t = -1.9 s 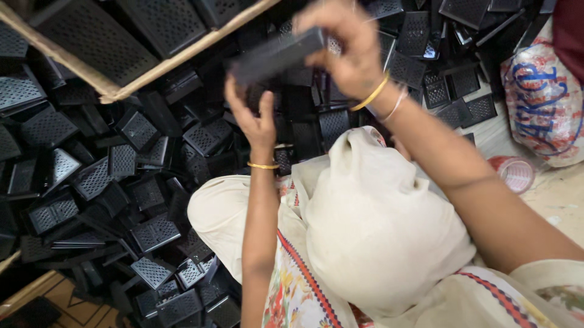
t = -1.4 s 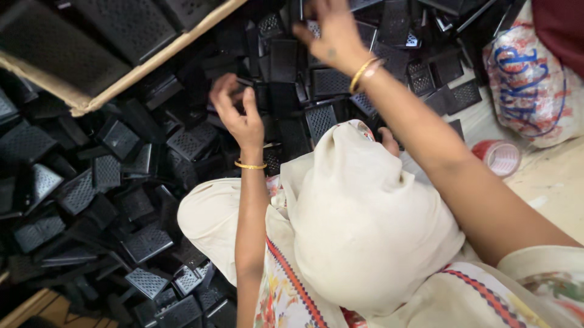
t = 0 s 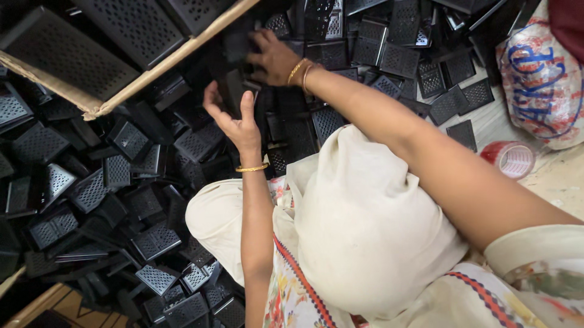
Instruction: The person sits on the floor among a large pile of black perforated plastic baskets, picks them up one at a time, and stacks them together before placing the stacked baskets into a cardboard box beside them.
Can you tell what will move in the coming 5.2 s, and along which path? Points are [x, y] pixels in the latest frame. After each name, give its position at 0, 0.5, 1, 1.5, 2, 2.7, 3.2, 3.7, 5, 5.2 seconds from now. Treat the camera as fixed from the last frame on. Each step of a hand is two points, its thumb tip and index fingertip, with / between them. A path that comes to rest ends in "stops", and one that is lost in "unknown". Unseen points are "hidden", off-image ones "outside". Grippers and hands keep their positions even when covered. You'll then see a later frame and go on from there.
black perforated plastic basket: [231, 93] [232, 94] [260, 92] [284, 93] [286, 90] [284, 79] hidden hidden hidden hidden
black perforated plastic basket: hidden hidden [382, 16] [291, 74] [291, 76] [291, 71] hidden hidden hidden hidden
left hand: [247, 94]/[214, 84] [249, 98]/[217, 85] [276, 106]/[245, 82] [302, 110]/[277, 78] [305, 111]/[277, 81] [284, 96]/[268, 81] [263, 96]/[237, 79] [261, 95]/[251, 85] [262, 100]/[233, 82] [263, 102]/[234, 84]

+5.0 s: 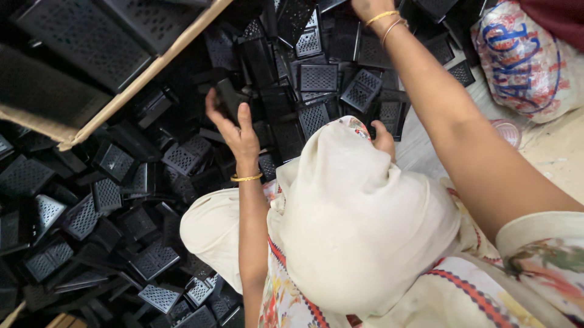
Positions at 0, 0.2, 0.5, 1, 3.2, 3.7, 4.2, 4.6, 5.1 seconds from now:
black perforated plastic basket: [229, 99] [229, 100] [230, 104] [242, 100] hidden hidden hidden hidden hidden
black perforated plastic basket: hidden hidden hidden hidden hidden hidden [352, 9] [281, 92] [276, 74]
left hand: [244, 105]/[213, 91] [244, 107]/[214, 92] [243, 108]/[214, 95] [255, 110]/[228, 88] [253, 101]/[240, 88] [252, 106]/[243, 95] [262, 103]/[250, 89] [277, 108]/[245, 79] [273, 107]/[233, 77]

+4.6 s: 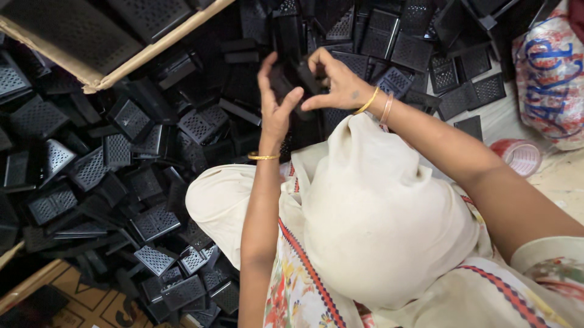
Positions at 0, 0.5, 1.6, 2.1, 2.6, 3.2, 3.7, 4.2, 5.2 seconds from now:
black perforated plastic basket: [282, 82] [279, 75] [295, 79] [292, 64] hidden hidden hidden hidden hidden
black perforated plastic basket: [309, 77] [307, 57] [304, 73] [298, 58] hidden hidden hidden hidden hidden
black perforated plastic basket: hidden hidden hidden hidden hidden hidden [261, 66] [268, 71] [296, 82]
black perforated plastic basket: hidden hidden hidden hidden hidden hidden hidden [332, 25] [311, 63]
left hand: [302, 92]/[275, 56] [300, 90]/[263, 53] [315, 101]/[296, 57] [285, 82]/[272, 65] [269, 78]/[257, 61] [280, 77]/[273, 65] [255, 82]/[254, 69] [262, 83]/[252, 59] [311, 103]/[299, 73]
right hand: [306, 106]/[315, 74] [324, 61]/[343, 12] [312, 78]/[300, 39] [316, 61]/[309, 42] [304, 12]/outside [322, 77]/[317, 50] [308, 31]/outside [334, 51]/[324, 16] [321, 94]/[310, 35]

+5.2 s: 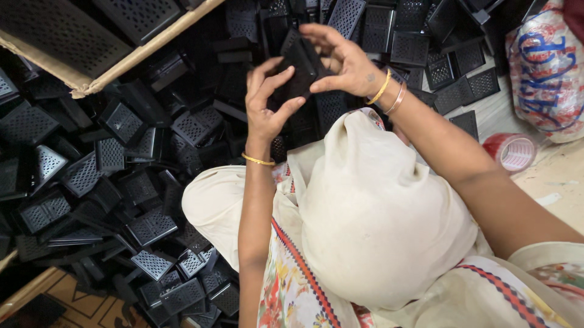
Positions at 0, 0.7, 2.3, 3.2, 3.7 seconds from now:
left hand: [304, 101]/[292, 71] [304, 109]/[294, 80] [258, 75]/[247, 61] [263, 81]/[251, 69] [266, 84]/[251, 66]
right hand: [314, 91]/[302, 32] [310, 99]/[296, 41] [295, 33]/[293, 1] [289, 54]/[288, 24] unknown

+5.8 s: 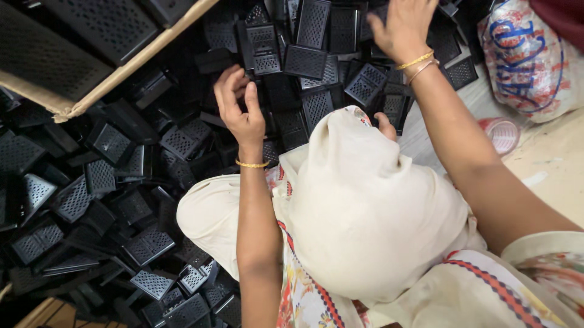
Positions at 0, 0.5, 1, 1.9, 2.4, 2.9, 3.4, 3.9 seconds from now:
black perforated plastic basket: hidden hidden hidden [274, 79] [236, 85] [250, 81] [256, 79] [259, 82]
black perforated plastic basket: hidden hidden hidden hidden [308, 62] [302, 47] [283, 56] [268, 72]
left hand: [249, 83]/[241, 71] [248, 83]/[243, 74] [246, 80]/[243, 74] [293, 99]/[260, 58] [256, 80]/[213, 70] [254, 82]/[237, 68] [270, 88]/[243, 66] [276, 92]/[249, 68]

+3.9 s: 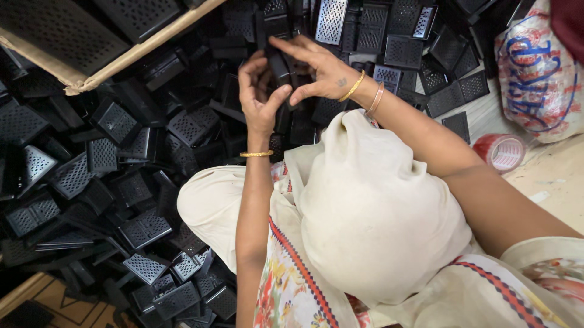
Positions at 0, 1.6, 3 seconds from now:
left hand: [287, 87]/[263, 60] [238, 72]/[215, 62] [215, 79]/[183, 71]
right hand: [292, 108]/[273, 41] [257, 46]/[246, 29] [271, 129]/[247, 82]

